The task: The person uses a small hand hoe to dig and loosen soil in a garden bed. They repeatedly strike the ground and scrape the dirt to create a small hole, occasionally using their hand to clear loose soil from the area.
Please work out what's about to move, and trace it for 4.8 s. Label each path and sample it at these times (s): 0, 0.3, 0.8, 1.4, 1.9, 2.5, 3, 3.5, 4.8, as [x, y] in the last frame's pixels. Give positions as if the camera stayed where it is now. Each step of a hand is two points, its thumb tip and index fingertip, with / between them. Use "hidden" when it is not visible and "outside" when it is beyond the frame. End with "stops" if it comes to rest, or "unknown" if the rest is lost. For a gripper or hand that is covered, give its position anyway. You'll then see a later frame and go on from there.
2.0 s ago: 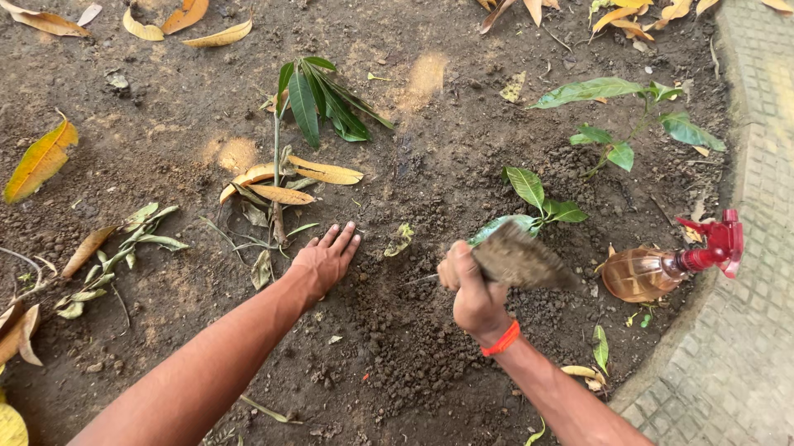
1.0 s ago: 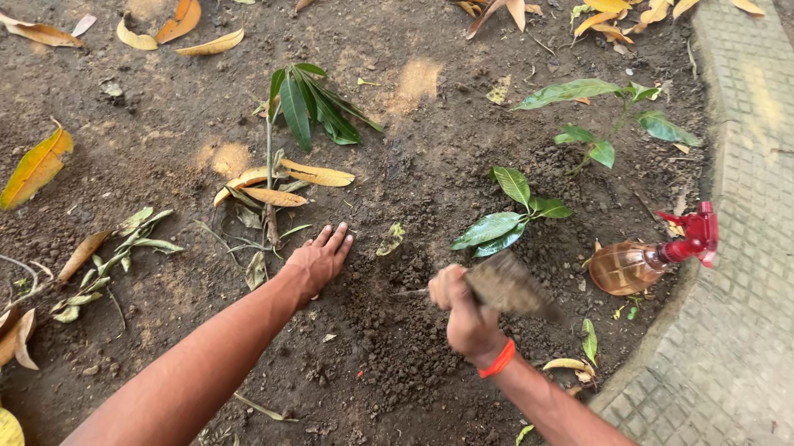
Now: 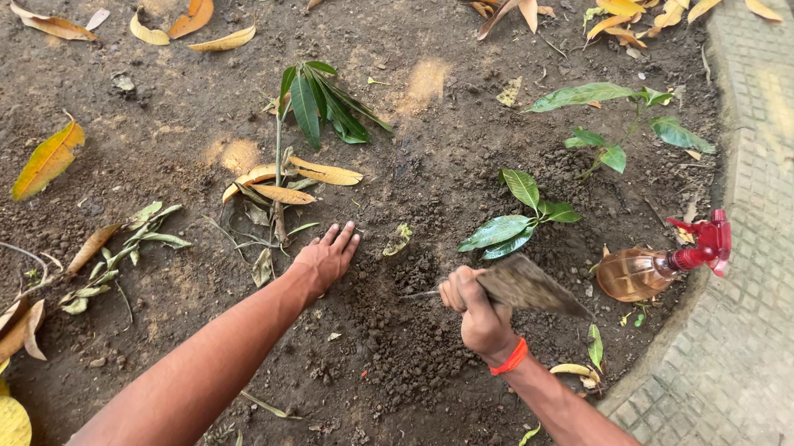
small metal hand hoe: [496, 282] [503, 262] [455, 361] [542, 241] [476, 261] [486, 227] [467, 216] [480, 197] [505, 135]
left hand: [321, 265]/[358, 233] [324, 264]/[358, 233] [323, 268]/[355, 235] [322, 258]/[359, 234] [324, 263]/[357, 233] [319, 269]/[356, 234] [319, 264]/[357, 236] [322, 315]/[357, 235] [323, 293]/[358, 232]
right hand: [469, 271]/[475, 303] [485, 255]/[489, 286] [431, 357]/[437, 359] [511, 229]/[506, 262] [456, 247]/[458, 280] [452, 224]/[454, 257] [432, 215]/[445, 251] [442, 200]/[442, 241] [527, 129]/[500, 138]

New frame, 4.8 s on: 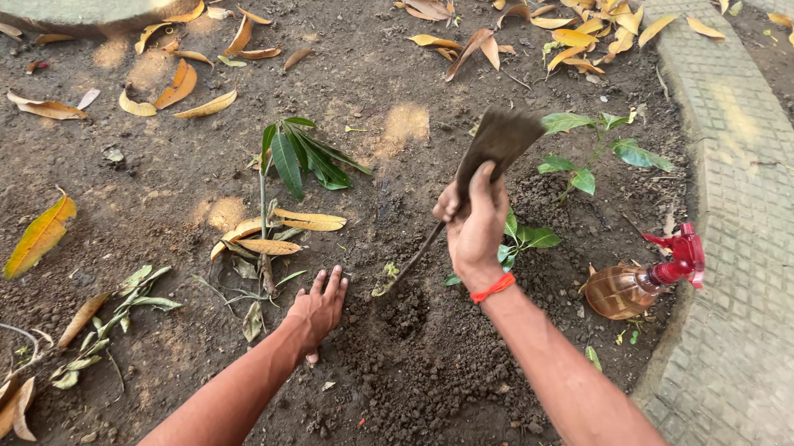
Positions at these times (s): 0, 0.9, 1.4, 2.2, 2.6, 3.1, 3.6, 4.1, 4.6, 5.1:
small metal hand hoe: [469, 176] [494, 159] [472, 189] [430, 197] [416, 209] [435, 233] [418, 257] [406, 255] [451, 270] [438, 319]
left hand: [316, 341]/[346, 276] [315, 357]/[344, 274] [317, 331]/[344, 279] [313, 363]/[343, 278] [315, 357]/[345, 273] [315, 361]/[346, 273] [311, 362]/[345, 274] [311, 357]/[345, 274] [313, 345]/[348, 270] [311, 356]/[344, 275]
right hand: [487, 170]/[466, 179] [527, 155]/[483, 184] [506, 175]/[470, 204] [452, 186]/[426, 217] [436, 203]/[415, 237] [462, 204]/[433, 247] [419, 237]/[414, 275] [423, 228]/[416, 271] [457, 245]/[442, 284] [407, 320]/[434, 343]

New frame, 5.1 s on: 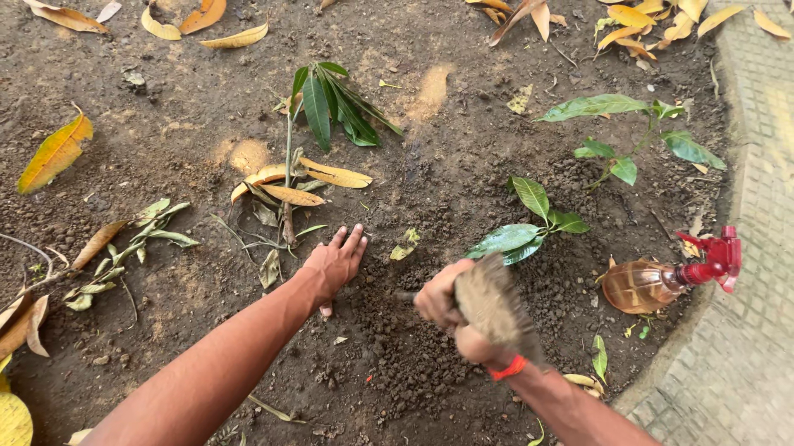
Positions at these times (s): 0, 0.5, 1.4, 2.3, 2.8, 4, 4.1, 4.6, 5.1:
small metal hand hoe: [476, 295] [399, 382] [495, 262] [473, 282] [447, 268] [454, 224] [456, 203] [463, 206] [457, 197]
left hand: [324, 313]/[363, 237] [321, 313]/[364, 235] [325, 316]/[364, 237] [327, 317]/[363, 235] [324, 315]/[365, 236] [325, 320]/[364, 237] [324, 319]/[364, 238] [324, 319]/[364, 236] [336, 266]/[367, 235]
right hand: [445, 292]/[467, 318] [416, 369]/[421, 368] [483, 255]/[483, 281] [458, 269]/[461, 301] [420, 256]/[441, 285] [459, 193]/[444, 234] [459, 180]/[446, 222] [474, 180]/[457, 216] [460, 176]/[448, 215]

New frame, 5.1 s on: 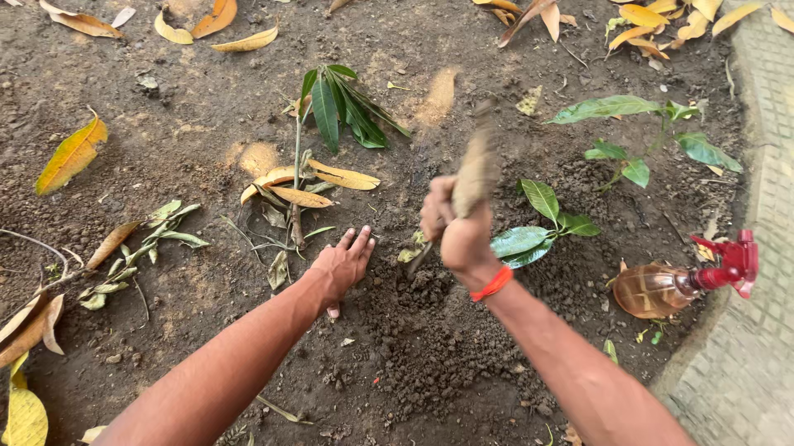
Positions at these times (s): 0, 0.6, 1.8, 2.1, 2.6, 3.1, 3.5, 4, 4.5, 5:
small metal hand hoe: [465, 198] [496, 183] [522, 182] [500, 198] [492, 188] [455, 121] [442, 118] [516, 158] [504, 175] [509, 162]
left hand: [344, 267]/[374, 236] [332, 316]/[371, 238] [364, 279]/[393, 245] [351, 272]/[392, 247] [368, 280]/[394, 245] [358, 274]/[393, 242] [350, 279]/[391, 242] [348, 269]/[390, 244] [347, 277]/[390, 243] [352, 269]/[391, 244]
right hand: [469, 177]/[457, 217] [528, 164]/[484, 200] [553, 168]/[504, 195] [529, 180]/[488, 211] [518, 171]/[478, 203] [477, 101]/[449, 146] [463, 106]/[441, 150] [555, 141]/[505, 173] [550, 154]/[500, 183] [536, 149]/[492, 182]

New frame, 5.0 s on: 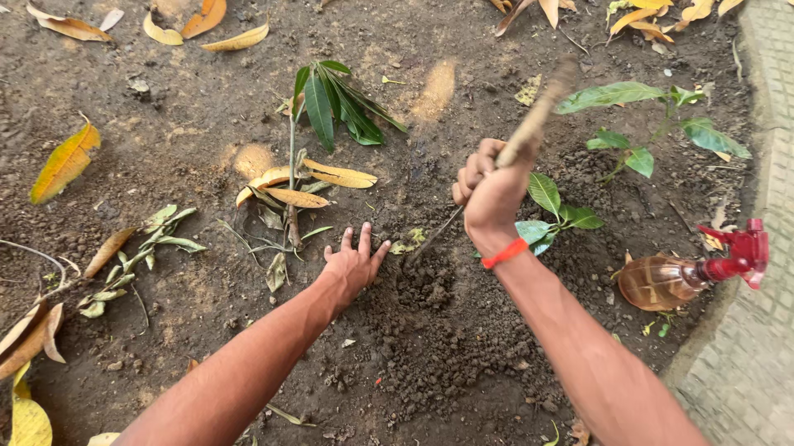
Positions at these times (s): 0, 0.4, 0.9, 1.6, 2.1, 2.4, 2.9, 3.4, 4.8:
small metal hand hoe: [507, 156] [495, 179] [480, 208] [466, 179] [488, 202] [476, 220] [526, 171] [540, 174] [510, 217]
left hand: [351, 267]/[390, 241] [349, 269]/[389, 241] [351, 273]/[388, 241] [355, 272]/[391, 239] [352, 268]/[389, 240] [352, 270]/[389, 239] [349, 272]/[389, 239] [344, 262]/[391, 237] [410, 270]/[399, 237]
right hand: [535, 142]/[490, 176] [526, 161]/[485, 194] [492, 184]/[471, 223] [487, 163]/[455, 198] [518, 173]/[477, 210] [501, 194]/[469, 231] [551, 157]/[508, 192] [588, 168]/[529, 192] [525, 192]/[508, 193]

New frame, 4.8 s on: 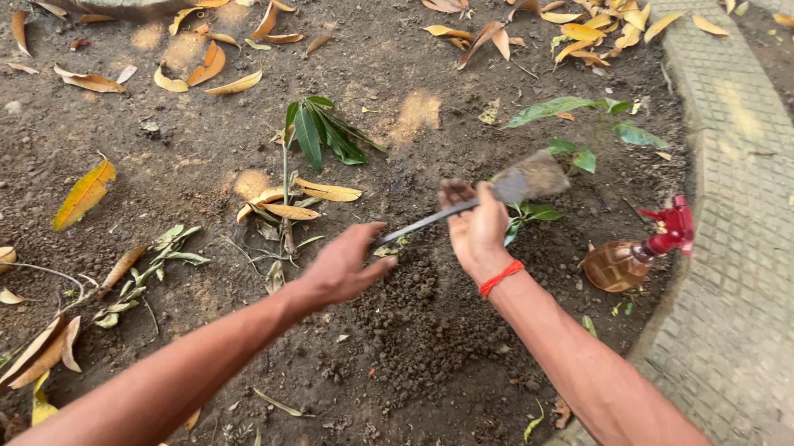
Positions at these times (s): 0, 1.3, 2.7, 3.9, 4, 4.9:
small metal hand hoe: [471, 204] [369, 220] [369, 223] [368, 225] [368, 224] [448, 247]
left hand: [388, 256]/[379, 230] [335, 252]/[333, 265] [341, 257]/[340, 262] [340, 273]/[332, 269] [340, 271]/[333, 267] [418, 286]/[418, 286]
right hand: [482, 182]/[467, 184] [384, 304]/[398, 268] [391, 319]/[396, 295] [386, 308]/[404, 274] [389, 318]/[400, 290] [485, 207]/[465, 212]

